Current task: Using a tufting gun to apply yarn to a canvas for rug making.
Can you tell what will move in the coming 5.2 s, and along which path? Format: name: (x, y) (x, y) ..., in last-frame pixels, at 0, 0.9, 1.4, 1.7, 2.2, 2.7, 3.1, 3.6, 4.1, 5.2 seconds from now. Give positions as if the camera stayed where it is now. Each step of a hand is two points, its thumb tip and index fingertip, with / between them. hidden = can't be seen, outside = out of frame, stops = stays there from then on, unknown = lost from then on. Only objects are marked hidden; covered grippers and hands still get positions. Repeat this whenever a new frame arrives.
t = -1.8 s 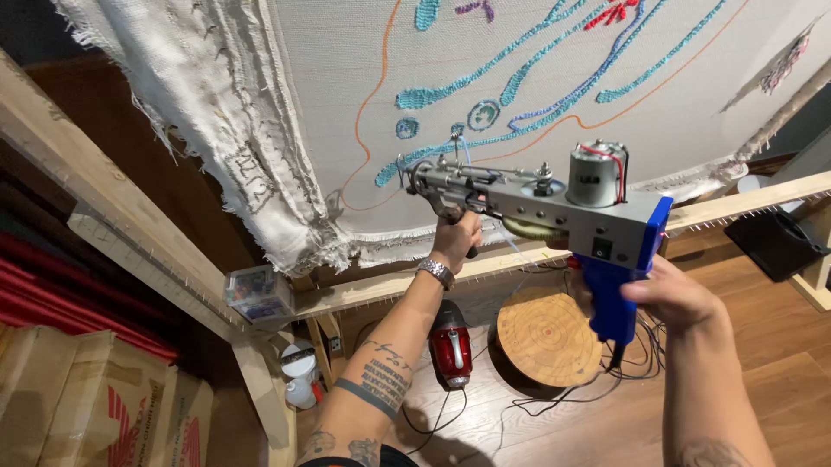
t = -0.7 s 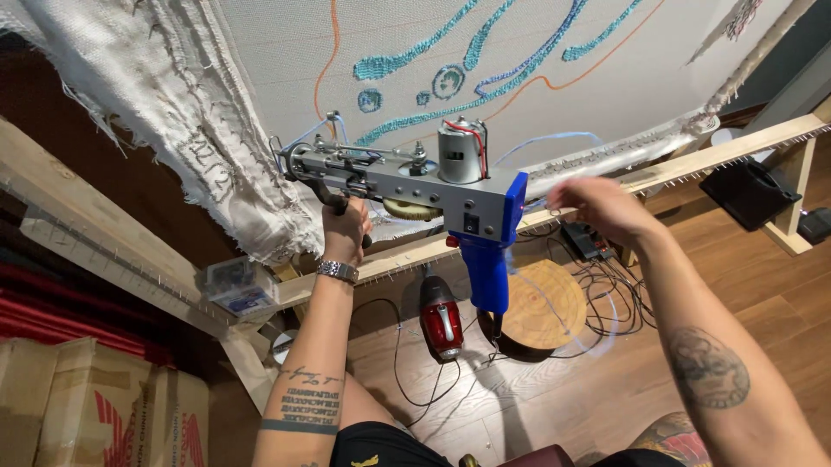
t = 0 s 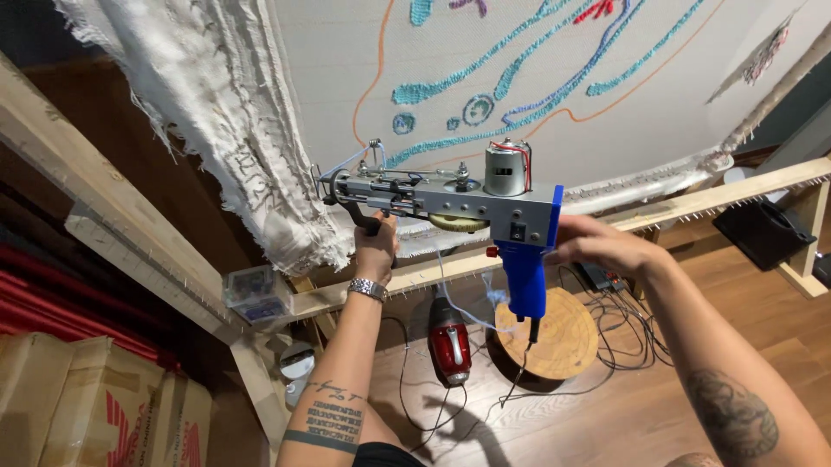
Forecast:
blue and silver tufting gun: (488, 209) (558, 192) (571, 197) (573, 197) (562, 206) (551, 212) (546, 212) (497, 209) (491, 214) (491, 205)
light blue yarn strand: (447, 288) (449, 268) (449, 274) (451, 275) (462, 273) (457, 272) (456, 269) (454, 260) (450, 259) (448, 279)
left hand: (390, 219)/(395, 218) (442, 204)/(451, 208) (461, 215)/(464, 222) (462, 222)/(465, 223) (476, 202)/(467, 200) (472, 197)/(465, 198) (468, 195)/(460, 196) (445, 190)/(438, 190) (418, 177)/(395, 199) (422, 161)/(396, 186)
right hand: (556, 250)/(515, 228) (554, 233)/(554, 240) (569, 236)/(557, 239) (572, 237)/(567, 240) (550, 252)/(550, 249) (536, 256)/(539, 244) (527, 259)/(528, 246) (480, 248)/(486, 252) (476, 268)/(478, 273) (469, 246)/(468, 233)

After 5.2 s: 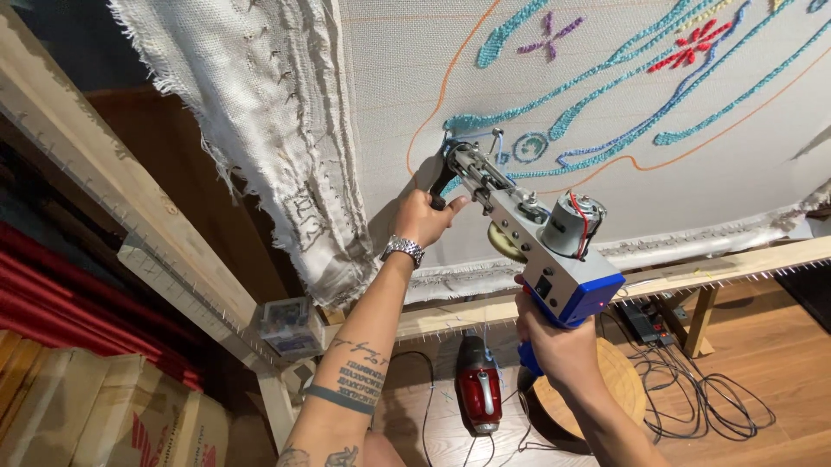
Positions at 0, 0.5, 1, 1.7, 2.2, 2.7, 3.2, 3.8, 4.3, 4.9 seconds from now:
blue and silver tufting gun: (541, 252) (601, 269) (649, 276) (618, 273) (618, 270) (549, 245) (545, 246) (556, 249) (574, 237) (554, 238)
light blue yarn strand: (488, 324) (490, 317) (511, 318) (504, 323) (507, 316) (492, 293) stops
left hand: (467, 197)/(439, 221) (515, 234)/(525, 242) (542, 238)/(549, 239) (529, 247)/(534, 251) (530, 241)/(532, 245) (487, 210)/(486, 210) (479, 209)/(479, 214) (490, 208)/(486, 213) (503, 204)/(493, 204) (486, 203)/(484, 201)
right hand: (518, 298)/(516, 282) (586, 330)/(576, 305) (623, 341)/(615, 317) (599, 335)/(586, 311) (596, 330)/(583, 307) (543, 306)/(537, 290) (538, 290)/(530, 278) (547, 293)/(538, 281) (565, 295)/(565, 307) (541, 287)/(536, 274)

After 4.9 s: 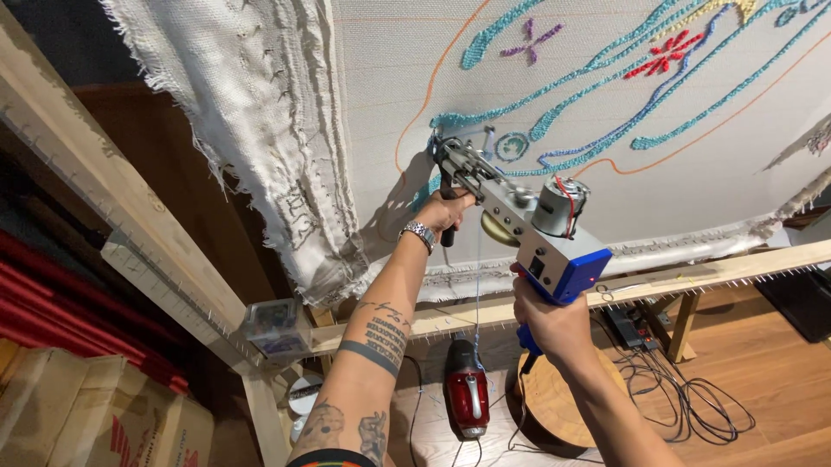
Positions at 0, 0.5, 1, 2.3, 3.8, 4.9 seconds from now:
blue and silver tufting gun: (535, 239) (556, 240) (633, 257) (652, 266) (601, 257) (637, 260)
light blue yarn strand: (478, 288) (485, 285) (492, 305) (497, 315) (486, 308) (492, 313)
left hand: (472, 205)/(470, 204) (494, 214)/(492, 196) (527, 228)/(537, 233) (531, 256)/(530, 255) (512, 244)/(505, 251) (516, 237)/(521, 249)
right hand: (515, 283)/(510, 271) (543, 295)/(539, 290) (609, 323)/(605, 294) (632, 328)/(612, 310) (575, 315)/(578, 318) (617, 318)/(591, 292)

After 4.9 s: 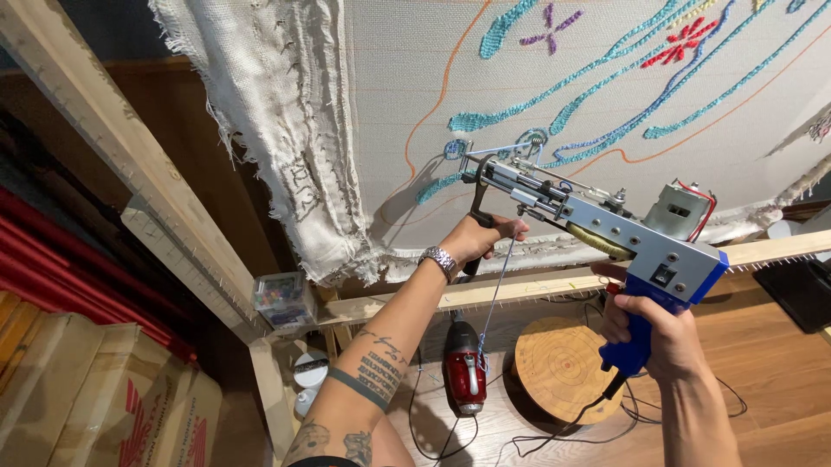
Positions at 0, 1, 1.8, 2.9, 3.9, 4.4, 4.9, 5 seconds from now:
blue and silver tufting gun: (640, 243) (622, 241) (615, 243) (540, 233) (557, 242) (613, 232) (681, 244) (681, 245)
light blue yarn strand: (496, 293) (494, 292) (495, 291) (472, 267) (489, 281) (497, 270) (507, 274) (507, 276)
left hand: (523, 219)/(526, 231) (524, 228)/(516, 233) (525, 225)/(519, 228) (481, 201)/(478, 207) (489, 211)/(492, 195) (521, 202)/(519, 207) (560, 205)/(562, 211) (559, 209)/(560, 213)
right hand: (618, 298)/(594, 273) (600, 297)/(582, 273) (596, 298)/(581, 273) (520, 279)/(518, 274) (546, 271)/(538, 262) (598, 283)/(598, 270) (653, 305)/(665, 318) (652, 307)/(651, 303)

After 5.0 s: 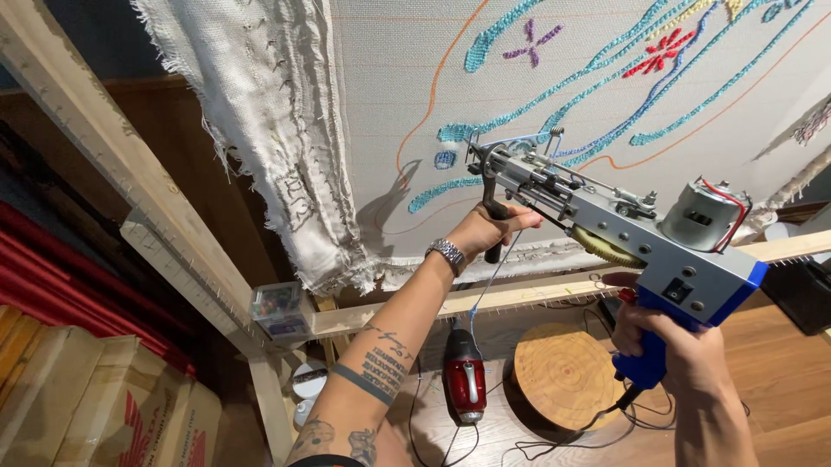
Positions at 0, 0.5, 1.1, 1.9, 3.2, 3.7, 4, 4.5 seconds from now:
blue and silver tufting gun: (654, 250) (642, 255) (615, 251) (596, 243) (534, 234) (544, 232) (548, 231) (619, 236)
light blue yarn strand: (491, 283) (490, 281) (485, 286) (478, 288) (478, 265) (484, 259) (469, 257) (485, 274)
left hand: (539, 217)/(541, 221) (523, 218)/(526, 223) (519, 230)/(517, 233) (514, 226)/(514, 230) (475, 198)/(471, 197) (480, 191)/(467, 190) (486, 194)/(475, 191) (512, 208)/(522, 214)
right hand: (627, 311)/(626, 307) (622, 312)/(594, 281) (599, 308)/(578, 284) (580, 301)/(564, 276) (519, 272)/(514, 265) (527, 264)/(523, 254) (531, 268)/(523, 253) (605, 296)/(597, 284)

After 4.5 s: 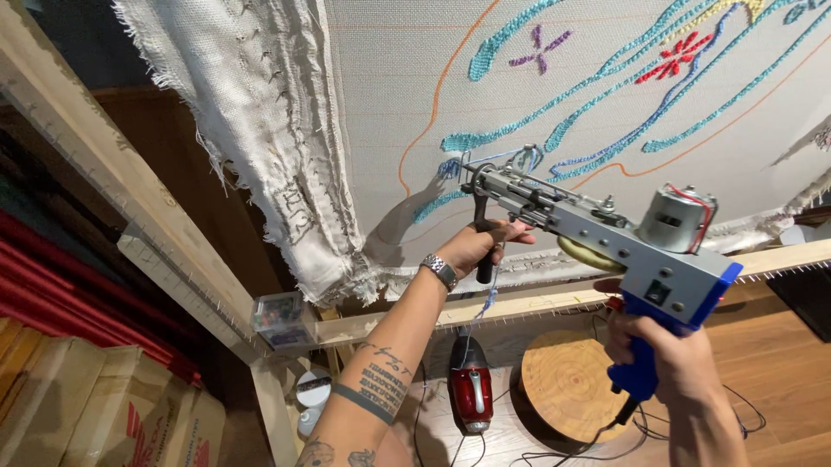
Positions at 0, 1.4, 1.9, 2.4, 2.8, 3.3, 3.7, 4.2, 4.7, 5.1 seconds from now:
blue and silver tufting gun: (634, 256) (642, 265) (626, 263) (591, 248) (552, 249) (549, 245) (555, 245) (589, 250) (658, 267) (666, 273)
light blue yarn strand: (492, 291) (503, 306) (489, 307) (485, 301) (472, 285) (473, 270) (480, 251) (492, 250) (511, 274) (522, 267)
left hand: (521, 224)/(531, 229) (533, 247)/(534, 256) (529, 251)/(524, 262) (514, 225)/(511, 234) (487, 215)/(484, 223) (483, 210)/(477, 207) (490, 203)/(489, 206) (511, 221)/(504, 219) (536, 230)/(549, 235) (528, 230)/(527, 223)
right hand: (620, 320)/(611, 306) (625, 328)/(604, 300) (613, 328)/(590, 298) (570, 306)/(574, 306) (534, 306)/(527, 291) (535, 293)/(523, 277) (540, 283)/(533, 273) (571, 304)/(562, 278) (640, 334)/(637, 328) (644, 338)/(632, 315)

